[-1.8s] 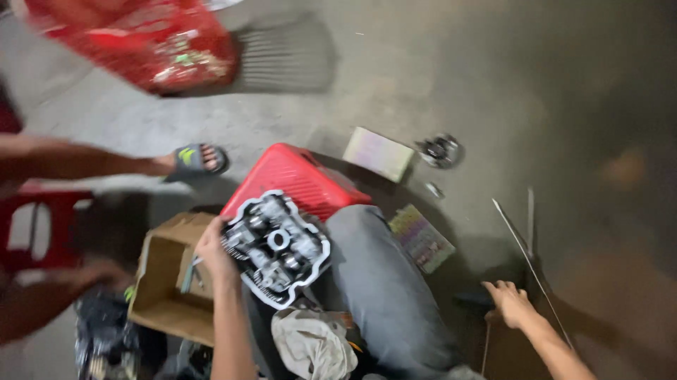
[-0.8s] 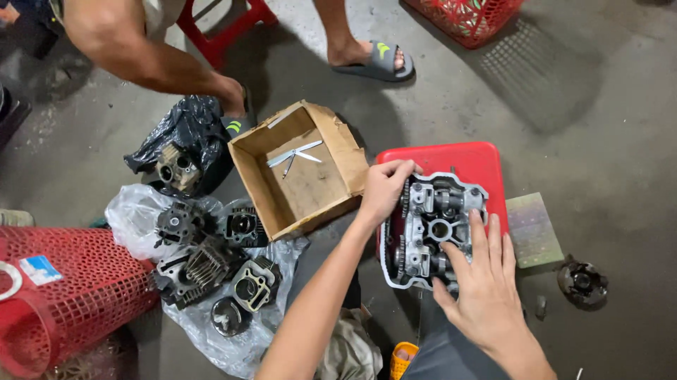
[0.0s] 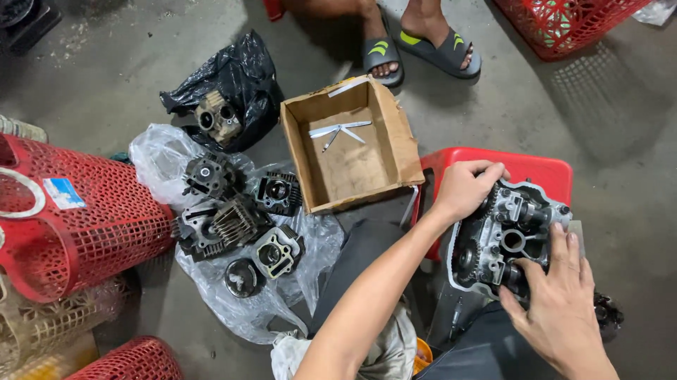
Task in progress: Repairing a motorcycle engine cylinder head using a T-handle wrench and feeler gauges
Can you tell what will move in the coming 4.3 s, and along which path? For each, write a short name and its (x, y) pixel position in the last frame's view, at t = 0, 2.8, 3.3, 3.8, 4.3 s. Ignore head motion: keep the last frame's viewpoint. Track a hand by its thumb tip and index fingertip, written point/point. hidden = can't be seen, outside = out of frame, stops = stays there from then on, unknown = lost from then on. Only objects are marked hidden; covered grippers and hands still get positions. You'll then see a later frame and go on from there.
silver cylinder head with twin camshafts: (508, 243) (559, 253) stops
fanned steel feeler gauge set: (340, 129) (407, 146) (566, 367) outside outside
left hand: (499, 169)/(505, 182) (383, 151)/(395, 140) (499, 358)/(515, 344) (543, 379)/outside (509, 221)/(518, 211)

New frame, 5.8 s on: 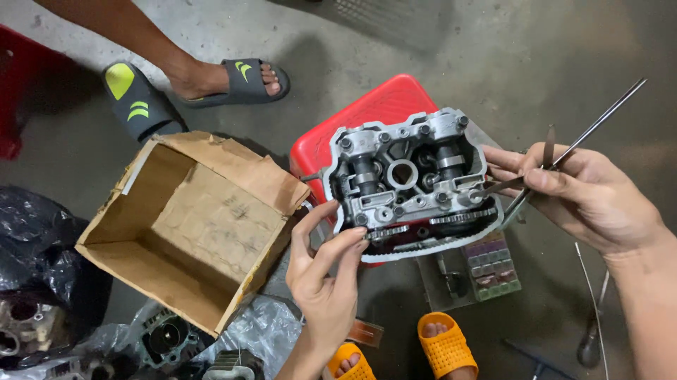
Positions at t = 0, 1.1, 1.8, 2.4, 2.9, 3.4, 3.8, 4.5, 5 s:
silver cylinder head with twin camshafts: (407, 185) (432, 179) (432, 179) (403, 184) (394, 218) (392, 213) (391, 196) (391, 167) (401, 173)
fanned steel feeler gauge set: (545, 174) (512, 230) (492, 179) (458, 93) (422, 87) (427, 89) (433, 97) (417, 128) (423, 147)
right hand: (533, 177)/(522, 181) (586, 213)/(599, 153) unknown

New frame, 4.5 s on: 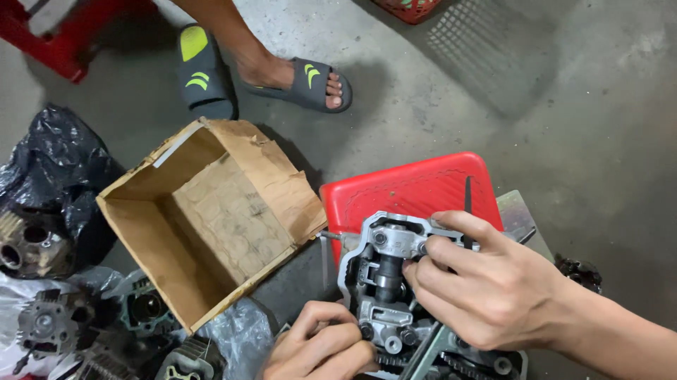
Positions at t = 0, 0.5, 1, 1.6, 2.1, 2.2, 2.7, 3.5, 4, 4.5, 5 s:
silver cylinder head with twin camshafts: (413, 296) (420, 309) (436, 327) (407, 314) (390, 329) (390, 327) (396, 320) (411, 313) (411, 310) (372, 304) (403, 315)
fanned steel feeler gauge set: (455, 301) (453, 318) (459, 338) (497, 308) (497, 308) (493, 303) (479, 295) (474, 291) (465, 297) (432, 278) (454, 305)
left hand: (379, 353)/(374, 350) (371, 361)/(370, 357) (383, 379)/(390, 377) (361, 368)/(355, 368) (308, 373)/outside (311, 372)/outside (314, 357)/(317, 375) (369, 365)/(365, 369) (370, 370)/(375, 363) (355, 354)/(353, 360) (365, 369)/(367, 362)
right hand: (416, 278)/(414, 270) (420, 287)/(418, 280) (440, 295)/(431, 284) (454, 308)/(449, 299) (462, 326)/(438, 330) (464, 329)/(440, 332) (453, 320)/(435, 325) (457, 331)/(456, 322) (440, 323)/(446, 321) (415, 331)/(420, 325) (430, 332)/(438, 329)

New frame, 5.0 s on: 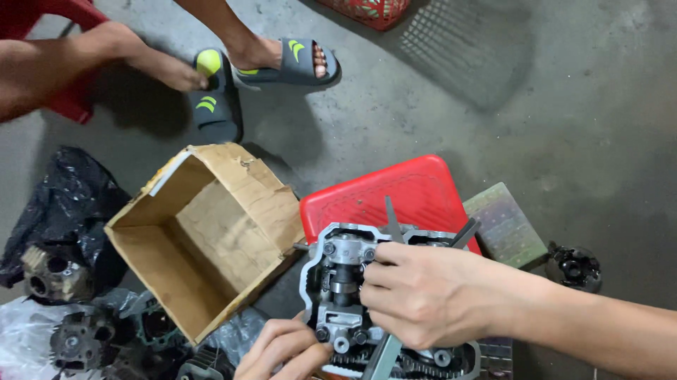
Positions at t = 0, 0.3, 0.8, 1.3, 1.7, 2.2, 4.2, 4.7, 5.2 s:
silver cylinder head with twin camshafts: (376, 301) (387, 300) (393, 297) stops
fanned steel feeler gauge set: (407, 285) (487, 343) outside outside outside outside hidden hidden outside
left hand: (333, 353)/(334, 346) (326, 361)/(323, 342) outside outside outside outside outside outside (335, 366)/(325, 348)
right hand: (384, 312)/(392, 310) (431, 358)/(420, 337) outside outside/(530, 343) outside outside unknown

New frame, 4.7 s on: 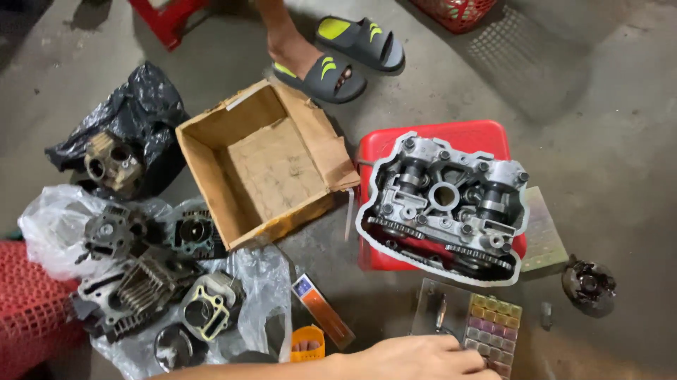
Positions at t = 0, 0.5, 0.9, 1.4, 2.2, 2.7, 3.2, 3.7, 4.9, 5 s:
silver cylinder head with twin camshafts: (444, 208) (442, 228) (412, 257) (423, 236) (423, 236) (423, 236) (423, 236) (423, 236) (425, 249) (426, 247)
fanned steel feeler gauge set: hidden (579, 296) (520, 201) (527, 215) (591, 333) (565, 363) (584, 368) (564, 353) (526, 203) (524, 201)
left hand: outside/(494, 374) (373, 275)/(373, 250) (343, 293)/(333, 285) (358, 279)/(356, 266) (470, 310)/(483, 276) (461, 328)/(473, 328) (447, 352)/(454, 349) (429, 370)/(450, 362) (363, 278)/(367, 267) (364, 276)/(368, 269)

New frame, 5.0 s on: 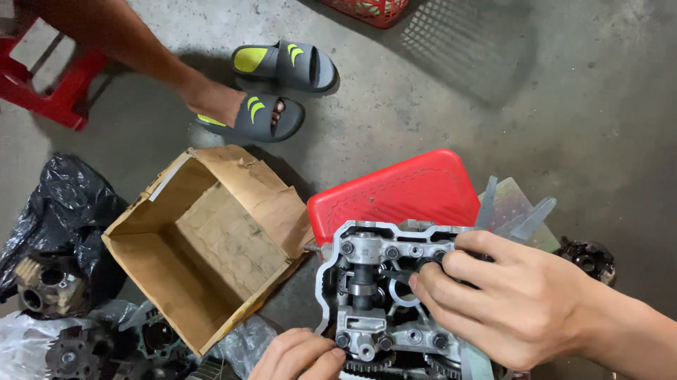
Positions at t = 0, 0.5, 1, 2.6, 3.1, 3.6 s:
fanned steel feeler gauge set: (481, 274) (459, 302) (426, 313) (496, 268) (480, 251) (478, 247)
left hand: (341, 358)/(342, 353) (349, 359)/(342, 350) (340, 357)/(339, 349) (304, 352)/(312, 345) unknown
right hand: (429, 304)/(418, 282) (419, 297)/(411, 284) (400, 291)/(408, 291) (446, 306)/(423, 300) (429, 302)/(430, 304) (417, 310)/(420, 302)

